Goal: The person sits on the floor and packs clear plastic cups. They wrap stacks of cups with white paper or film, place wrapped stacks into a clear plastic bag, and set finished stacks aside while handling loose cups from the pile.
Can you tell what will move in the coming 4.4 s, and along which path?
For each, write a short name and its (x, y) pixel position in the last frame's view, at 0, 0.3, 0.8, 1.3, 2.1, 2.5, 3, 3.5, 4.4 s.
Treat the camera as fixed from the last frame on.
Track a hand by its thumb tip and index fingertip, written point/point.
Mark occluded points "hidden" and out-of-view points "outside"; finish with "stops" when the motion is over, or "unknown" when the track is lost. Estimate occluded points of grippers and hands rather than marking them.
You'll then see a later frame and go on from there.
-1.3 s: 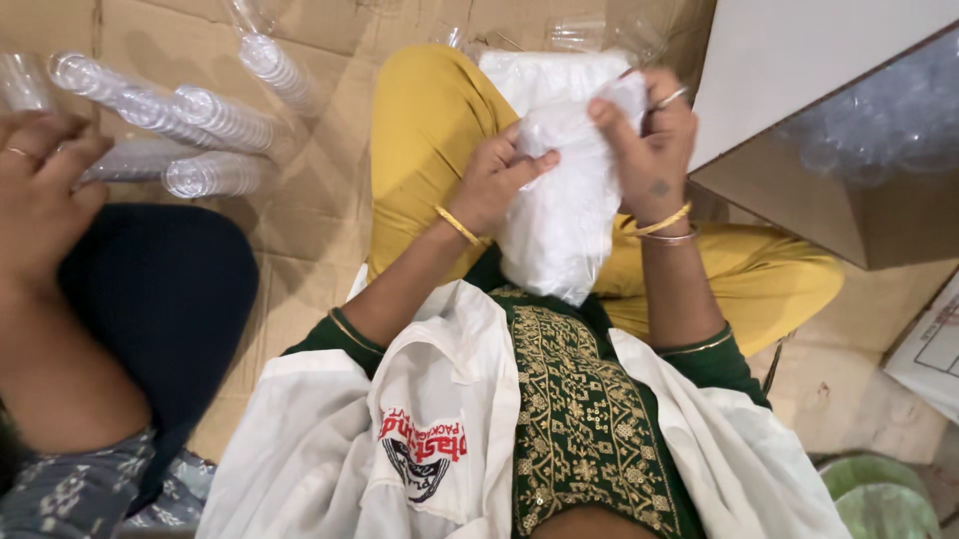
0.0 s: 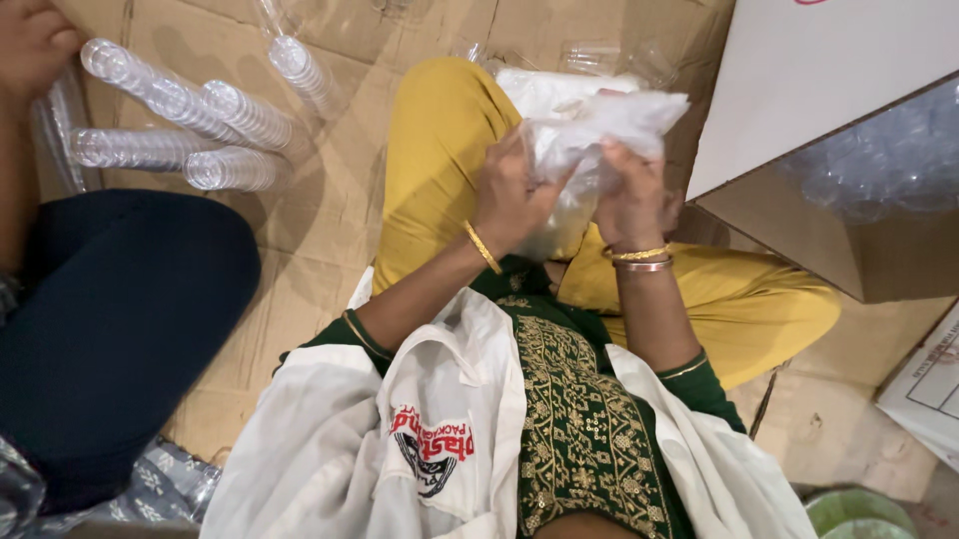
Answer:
bunch of thin white plastic bags: (587, 157) (567, 165) (570, 187) (551, 179) (543, 186) (537, 187) (525, 196) (492, 145) (387, 46)
single clear plastic bag: hidden hidden hidden hidden hidden hidden hidden (438, 191) (334, 81)
left hand: (577, 167)/(567, 138) (533, 122)/(523, 116) (555, 139)/(548, 136) (534, 126)/(519, 118) (526, 146)/(514, 113) (517, 109)/(499, 118) (496, 133)/(493, 133) (407, 156)/(406, 146) (319, 98)/(314, 82)
right hand: (611, 150)/(619, 122) (614, 130)/(626, 117) (583, 133)/(600, 117) (563, 124)/(599, 100) (558, 106)/(575, 97) (545, 115)/(585, 99) (532, 101)/(536, 108) (456, 106)/(451, 77) outside/(314, 1)

